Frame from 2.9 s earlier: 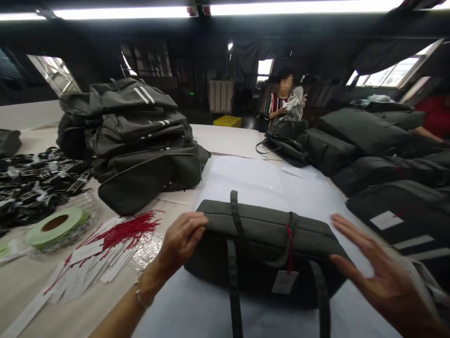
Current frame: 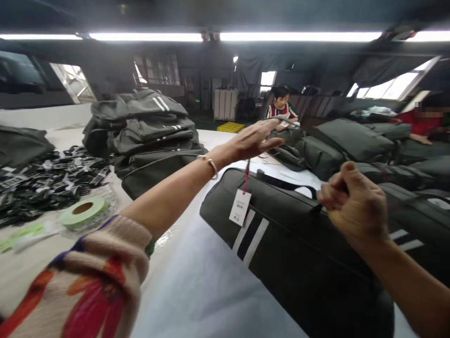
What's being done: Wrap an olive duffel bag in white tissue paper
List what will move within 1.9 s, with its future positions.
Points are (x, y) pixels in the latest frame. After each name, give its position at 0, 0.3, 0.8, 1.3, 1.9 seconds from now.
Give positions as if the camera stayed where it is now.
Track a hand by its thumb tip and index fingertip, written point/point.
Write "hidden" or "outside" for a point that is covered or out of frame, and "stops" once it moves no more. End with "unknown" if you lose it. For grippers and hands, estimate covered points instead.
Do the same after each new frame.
olive duffel bag with white stripes and tag: (292, 246) (270, 224) (249, 223) (246, 228) (244, 224)
left hand: (285, 141)/(286, 126) (253, 148)/(254, 132) (233, 220)/(238, 206) (199, 186)/(203, 180) (195, 186)/(204, 189)
right hand: (343, 163)/(337, 186) (307, 163)/(305, 180) (277, 242)/(280, 239) (289, 236)/(297, 217) (310, 215)/(298, 216)

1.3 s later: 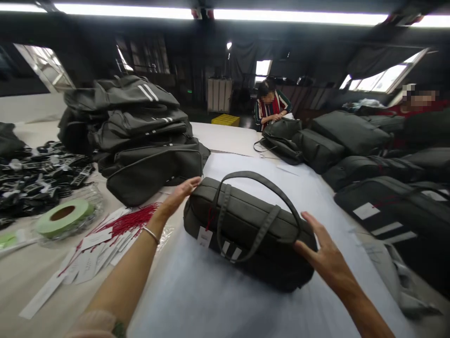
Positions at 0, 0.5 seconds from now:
left hand: (195, 188)/(198, 180) (190, 186)/(200, 189)
right hand: (294, 239)/(301, 217) (314, 215)/(300, 215)

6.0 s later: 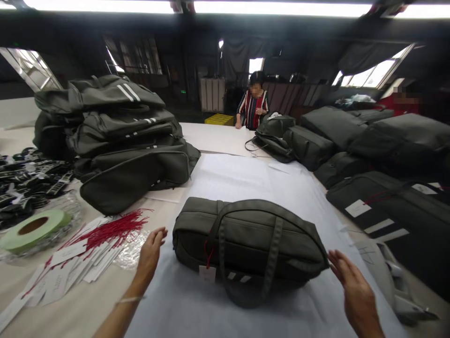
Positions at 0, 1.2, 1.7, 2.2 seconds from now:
olive duffel bag with white stripes and tag: (247, 244) (221, 218) (212, 212) hidden
right hand: (352, 253)/(342, 246) (251, 211)/(247, 213) (248, 210)/(246, 213) (259, 183)/(259, 186)

